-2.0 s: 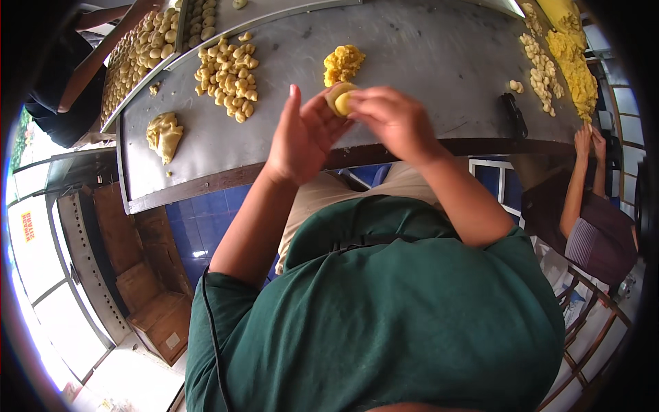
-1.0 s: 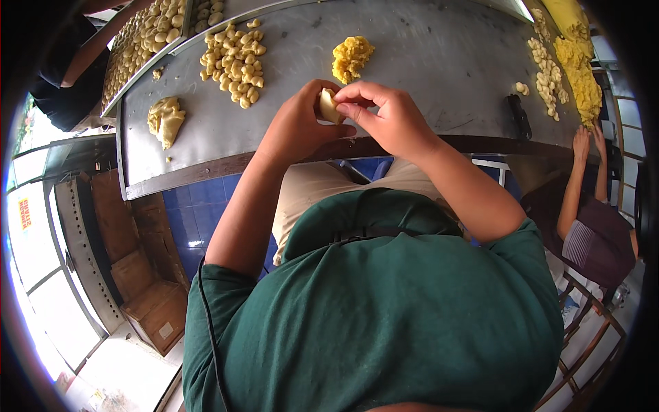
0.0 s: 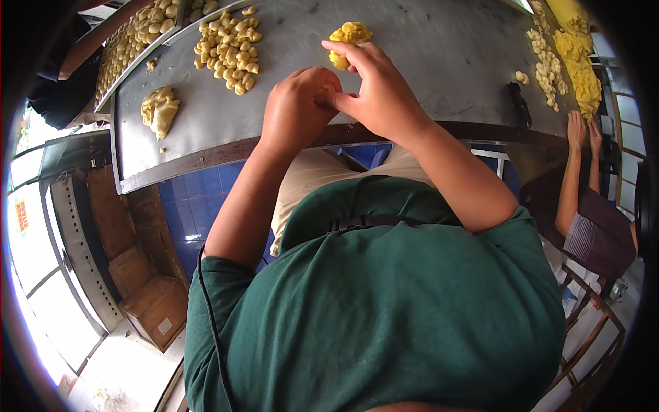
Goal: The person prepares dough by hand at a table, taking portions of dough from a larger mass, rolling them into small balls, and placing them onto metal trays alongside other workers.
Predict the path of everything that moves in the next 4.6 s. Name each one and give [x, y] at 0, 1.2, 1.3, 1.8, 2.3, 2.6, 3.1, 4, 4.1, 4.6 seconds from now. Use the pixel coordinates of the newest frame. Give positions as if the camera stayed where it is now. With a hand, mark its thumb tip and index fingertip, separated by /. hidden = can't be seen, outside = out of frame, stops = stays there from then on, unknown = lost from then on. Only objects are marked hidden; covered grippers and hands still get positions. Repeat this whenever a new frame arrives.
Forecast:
pale dough piece: [325, 95] [311, 76] [311, 76] hidden hidden hidden hidden hidden hidden hidden
left hand: [339, 101]/[332, 83] [294, 44]/[285, 34] [278, 42]/[286, 33] [281, 68]/[256, 42] [295, 71]/[279, 41] [294, 72]/[280, 43] [290, 71]/[285, 44] [290, 91]/[283, 67] [293, 84]/[288, 65] [286, 107]/[282, 84]
right hand: [327, 86]/[326, 42] [320, 93]/[323, 75] [317, 94]/[321, 73] [353, 34]/[348, 24] [371, 70]/[366, 59] [380, 65]/[377, 57] [372, 66]/[374, 54] [387, 79]/[375, 63] [382, 77]/[372, 60] [374, 67]/[371, 49]

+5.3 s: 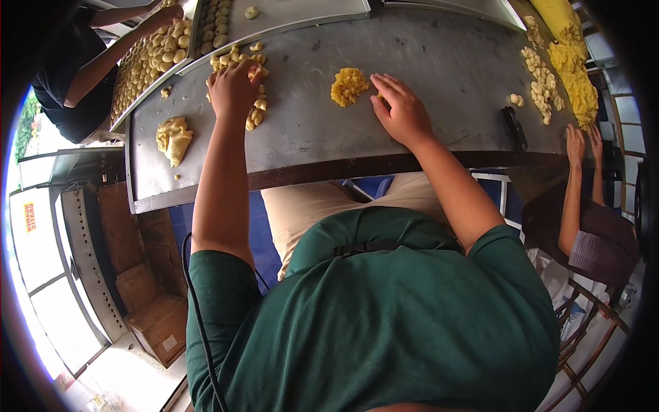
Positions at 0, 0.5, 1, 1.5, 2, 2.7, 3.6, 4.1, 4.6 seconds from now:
pale dough piece: [253, 72] [288, 118] [295, 124] hidden hidden hidden [291, 131] [318, 139] [314, 137]
small portion of yellow filling: [380, 95] [379, 107] [379, 119] [380, 114] [381, 110] [399, 101] [387, 116] [323, 139] [318, 137]
left hand: [257, 73]/[250, 68] [299, 121]/[292, 110] [301, 122]/[294, 114] [315, 127]/[310, 114] [300, 128]/[298, 119] [321, 76]/[312, 80] [279, 123]/[282, 121] [333, 148]/[324, 126] [338, 149]/[326, 127]
right hand: [374, 98]/[373, 77] [369, 117]/[362, 104] [386, 121]/[379, 111] [392, 109]/[387, 95] [390, 115]/[380, 95] [396, 105]/[393, 86] [396, 122]/[394, 103] [335, 152]/[329, 132] [334, 147]/[322, 138]

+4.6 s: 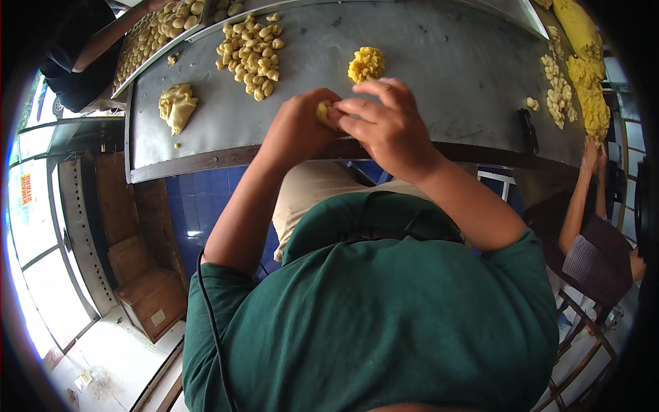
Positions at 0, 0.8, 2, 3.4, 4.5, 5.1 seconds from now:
pale dough piece: [326, 113] hidden [337, 106] [303, 108] hidden [305, 108]
left hand: [350, 128]/[339, 104] [348, 132]/[339, 110] [359, 95]/[345, 64] [291, 91]/[264, 59] [300, 89]/[299, 62] [295, 89]/[298, 66]
right hand: [347, 125]/[336, 114] [346, 124]/[331, 113] [351, 89]/[332, 93] [368, 66]/[364, 55] [396, 76]/[389, 69] [382, 46]/[366, 34]

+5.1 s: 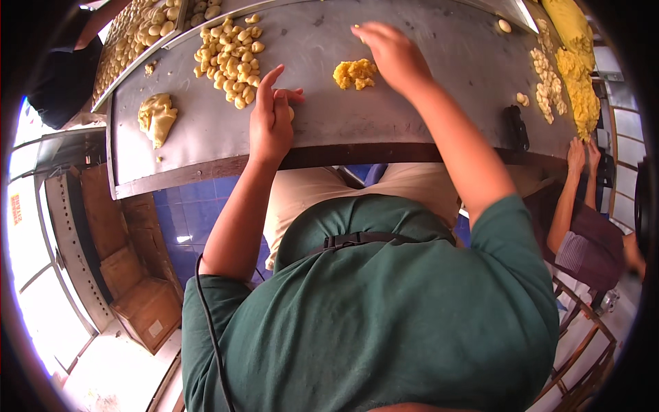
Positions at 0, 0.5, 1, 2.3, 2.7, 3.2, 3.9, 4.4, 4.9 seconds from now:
pale dough piece: hidden hidden hidden [276, 132] [265, 108] [252, 81] [250, 87] [236, 90] hidden
small portion of yellow filling: hidden hidden hidden [393, 75] [390, 76] [380, 92] [388, 79] [393, 69] [393, 71]
left hand: [280, 94]/[282, 69] [284, 95]/[285, 72] [283, 97]/[283, 75] [282, 135]/[279, 116] [256, 92]/[255, 73] [258, 88]/[246, 77] [254, 89]/[247, 82] [250, 82]/[245, 75] [238, 82]/[235, 80]
right hand: [369, 45]/[353, 33] [391, 91]/[377, 76] [383, 90]/[376, 73] [385, 81]/[391, 64] [387, 86]/[392, 63] [384, 97]/[382, 79] [387, 99]/[384, 83] [384, 76]/[392, 59] [385, 77]/[391, 61]

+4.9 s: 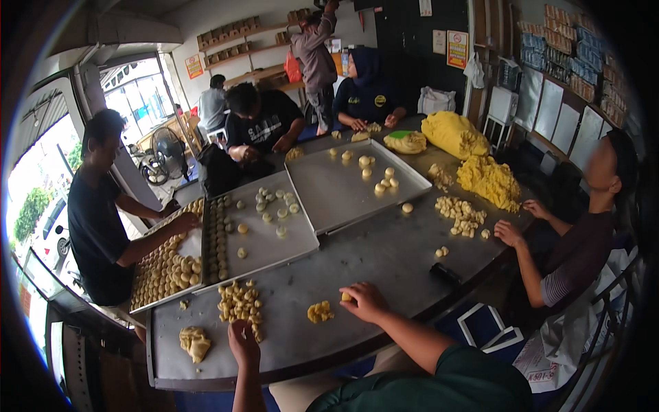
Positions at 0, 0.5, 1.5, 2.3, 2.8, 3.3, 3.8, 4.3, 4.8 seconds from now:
pale dough piece: hidden hidden hidden [276, 348] [309, 330] [308, 335] [306, 339] hidden hidden
left hand: [250, 326]/[248, 324] [285, 342]/[281, 337] [294, 313]/[289, 316] [273, 346]/[266, 340] [285, 331]/[299, 325] [321, 353]/[310, 343] [322, 347]/[308, 338] [319, 351]/[307, 338] [319, 346]/[310, 341]
right hand: [342, 303]/[342, 291] [341, 306]/[342, 293] [344, 304]/[338, 290] [338, 306]/[333, 292] [316, 335]/[312, 325] [317, 352]/[306, 347] [312, 346]/[307, 341] [309, 350]/[307, 347] [305, 343]/[297, 317]

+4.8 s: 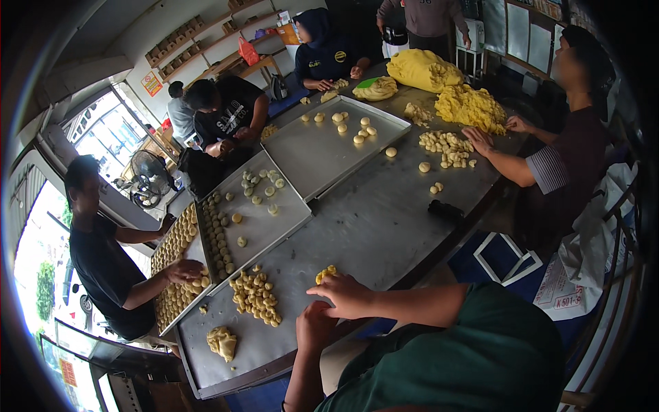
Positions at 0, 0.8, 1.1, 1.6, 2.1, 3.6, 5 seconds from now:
left hand: [336, 312]/[326, 309] [296, 296]/[279, 280] [294, 295]/[287, 284] [296, 303]/[275, 294] [291, 311]/[271, 299] [290, 310]/[285, 298] [290, 310]/[289, 299]
right hand: [322, 313]/[307, 289] [313, 301]/[309, 297] [314, 307]/[314, 304] [315, 322]/[313, 310] [346, 286]/[340, 281] [331, 286]/[322, 279] [348, 290]/[344, 286]

